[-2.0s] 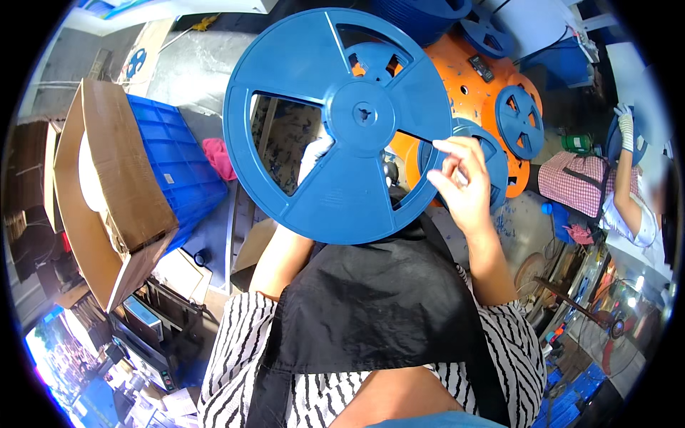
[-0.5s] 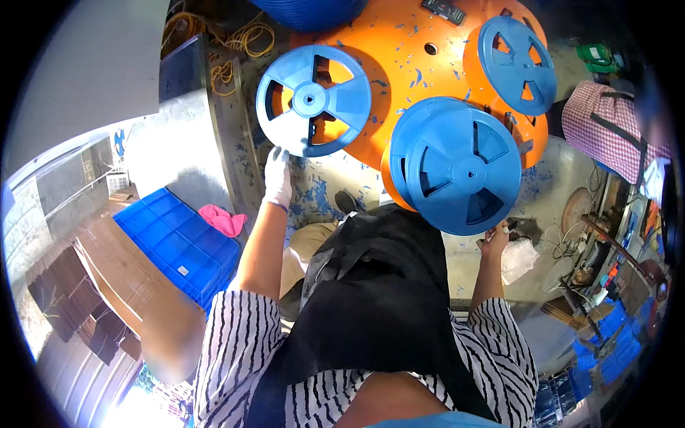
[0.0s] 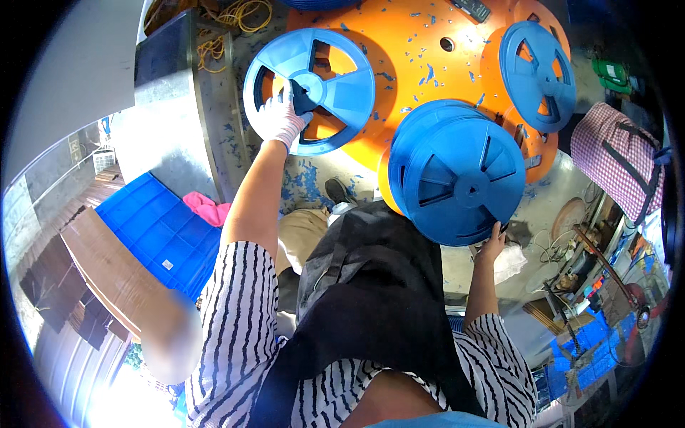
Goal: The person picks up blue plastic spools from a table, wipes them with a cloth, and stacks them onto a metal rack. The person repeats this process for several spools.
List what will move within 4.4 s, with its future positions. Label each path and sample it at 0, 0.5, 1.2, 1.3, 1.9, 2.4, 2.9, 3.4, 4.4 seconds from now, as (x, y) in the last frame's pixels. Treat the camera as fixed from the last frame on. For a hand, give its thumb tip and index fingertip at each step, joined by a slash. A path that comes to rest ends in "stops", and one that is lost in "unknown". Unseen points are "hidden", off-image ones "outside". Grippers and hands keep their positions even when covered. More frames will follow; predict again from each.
blue plastic spool: (308, 90) (284, 107) (243, 345) (244, 348) (259, 365) (256, 366) (254, 366) (252, 370) (260, 373)
small trimming knife: hidden (524, 218) (328, 271) (323, 279) (314, 322) (319, 321) (318, 320) (323, 343) (327, 349)
left hand: (305, 114)/(285, 79) (302, 126)/(269, 88) (286, 316)/(260, 248) (287, 319)/(260, 255) (294, 329)/(257, 282) (291, 341)/(265, 284) (291, 336)/(257, 282) (287, 340)/(254, 287) (294, 344)/(260, 290)
right hand: (498, 222)/(497, 219) (513, 222)/(519, 219) (335, 279)/(330, 265) (329, 287)/(324, 270) (317, 326)/(309, 311) (326, 330)/(332, 336) (323, 328)/(330, 330) (324, 343)/(332, 344) (328, 348)/(336, 349)

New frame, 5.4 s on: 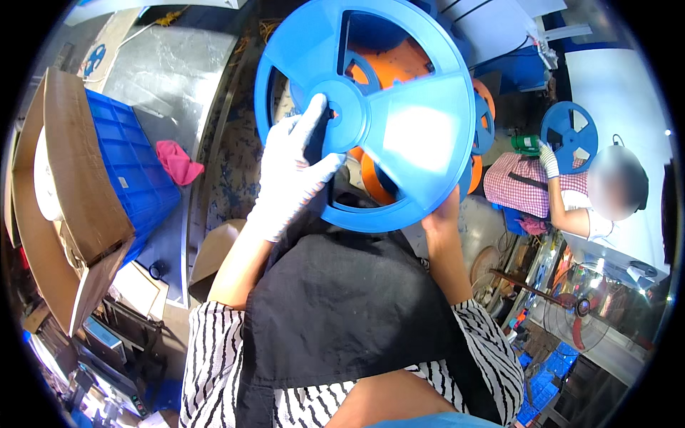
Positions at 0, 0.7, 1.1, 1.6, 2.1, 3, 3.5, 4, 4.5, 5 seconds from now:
blue plastic spool: (355, 113) (342, 131) (347, 137) (340, 128) (349, 119) (273, 135) (273, 130) (277, 138) (272, 136) (264, 122)
small trimming knife: hidden (387, 177) (407, 209) hidden hidden (338, 154) (336, 150) (349, 162) (355, 166) (434, 142)
left hand: (341, 157)/(322, 97) (283, 159)/(326, 128) (289, 164)/(329, 136) (292, 157)/(330, 120) (312, 155)/(306, 93) (249, 146)/(302, 152) (251, 143)/(301, 149) (255, 145)/(309, 151) (250, 147)/(301, 153) (235, 126)/(298, 120)
right hand: (439, 163)/(431, 152) (384, 170)/(387, 178) (407, 199)/(411, 204) (441, 130)/(428, 138) (404, 128)/(396, 130) (359, 156)/(361, 154) (360, 156)/(359, 152) (370, 165)/(374, 165) (375, 172)/(376, 167) (423, 143)/(412, 142)

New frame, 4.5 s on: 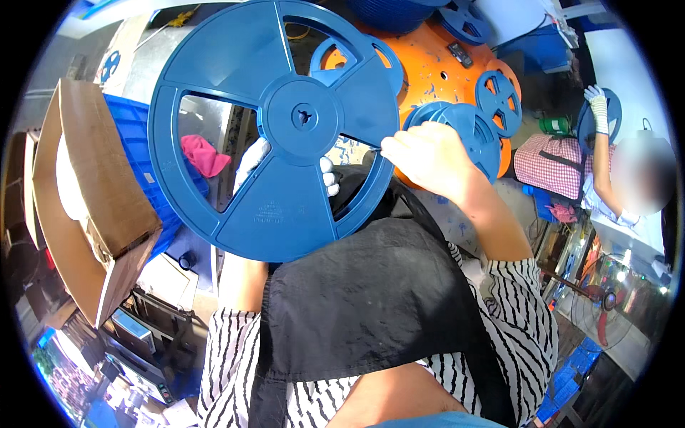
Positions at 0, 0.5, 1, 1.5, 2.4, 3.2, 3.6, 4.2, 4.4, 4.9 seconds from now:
blue plastic spool: (287, 123) (278, 110) (292, 95) (321, 109) (285, 111) (300, 118) (310, 120) (346, 125) (356, 123) (384, 120)
small trimming knife: (376, 150) (456, 122) (464, 124) (319, 173) (263, 166) (280, 147) hidden hidden hidden hidden
left hand: (266, 135)/(318, 138) (250, 116)/(311, 105) (278, 105)/(334, 95) (298, 128)/(344, 120) (262, 135)/(295, 130) (263, 140)/(290, 137) (216, 147)/(223, 136) (479, 233)/(481, 188) (355, 43)/(441, 38) (245, 98)/(332, 39)
right hand: (396, 155)/(397, 150) (445, 124)/(434, 123) (432, 126)/(433, 118) (323, 176)/(312, 168) (284, 169)/(285, 161) (272, 181)/(268, 128) (280, 147)/(281, 107) (295, 155)/(296, 133) (299, 138)/(293, 117) (290, 135)/(274, 103)

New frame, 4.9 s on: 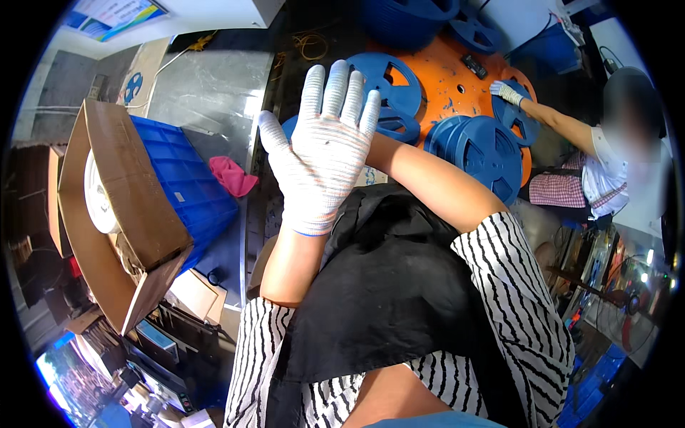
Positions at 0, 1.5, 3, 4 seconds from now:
blue plastic spool: (385, 126) (333, 83) (421, 121) (441, 159)
left hand: (261, 112)/(321, 64) (216, 152)/(251, 91) (296, 154)/(282, 134) (462, 159)/(483, 131)
right hand: (305, 144)/(291, 118) (316, 163)/(326, 97) (518, 130)/(513, 151) (505, 222)/(502, 220)

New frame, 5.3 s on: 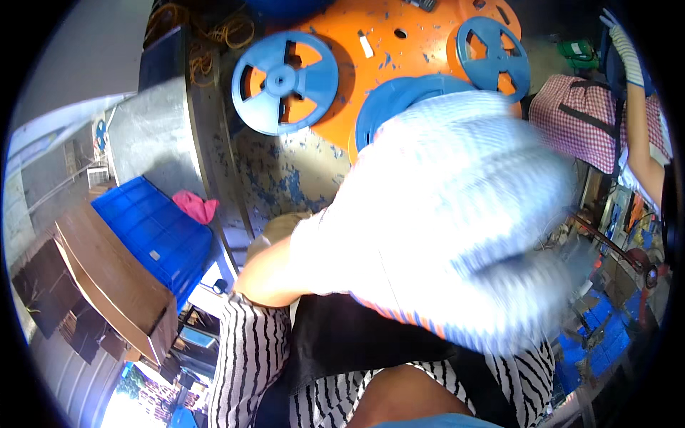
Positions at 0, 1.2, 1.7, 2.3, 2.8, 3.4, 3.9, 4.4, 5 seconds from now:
stack of blue plastic spools: (407, 105) (407, 105) (407, 105) (403, 93) (401, 84) (410, 81) (410, 108) (404, 235) (380, 232)
left hand: (476, 242)/(544, 216) (375, 289)/(361, 275) (414, 292)/(398, 281) (438, 301)/(425, 293) (448, 299)/(432, 293) (460, 296)/(445, 293) (465, 304)/(451, 302) (490, 281)/(493, 275) (486, 286)/(484, 276)
right hand: (424, 144)/(431, 126) (462, 193)/(449, 169) (471, 177)/(452, 159) (466, 171)/(453, 159) (436, 181)/(433, 162) (429, 176)/(423, 152) (478, 288)/(471, 273) (420, 318)/(422, 313) (412, 312)/(409, 302)

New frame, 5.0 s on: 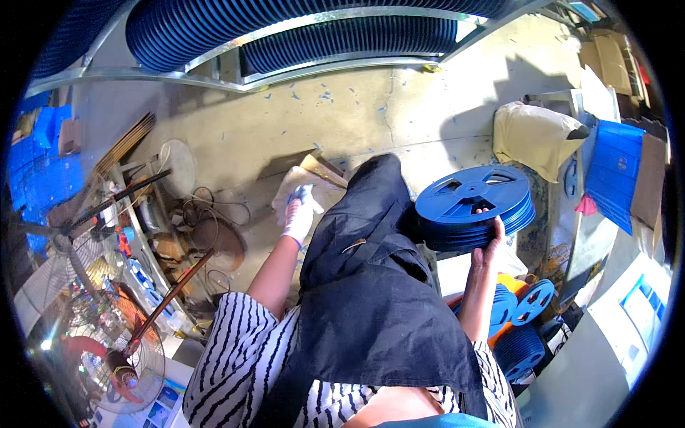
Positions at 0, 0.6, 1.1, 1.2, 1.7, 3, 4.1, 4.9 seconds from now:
stack of blue plastic spools: (474, 207) (424, 150) (404, 133) (402, 140) (393, 160) (371, 185) stops
left hand: (304, 188)/(307, 188) (320, 129)/(324, 105) (322, 105)/(323, 86) (316, 106)/(314, 86) (306, 110)/(302, 91) (368, 151)/(382, 137) (368, 149)/(380, 128) (368, 144)/(380, 126)
right hand: (497, 217)/(490, 211) (439, 188)/(433, 181) (420, 191)/(418, 176) (416, 195)/(415, 180) (398, 226)/(400, 210) (403, 243)/(404, 230) (388, 165)/(387, 164) (411, 186)/(418, 178)

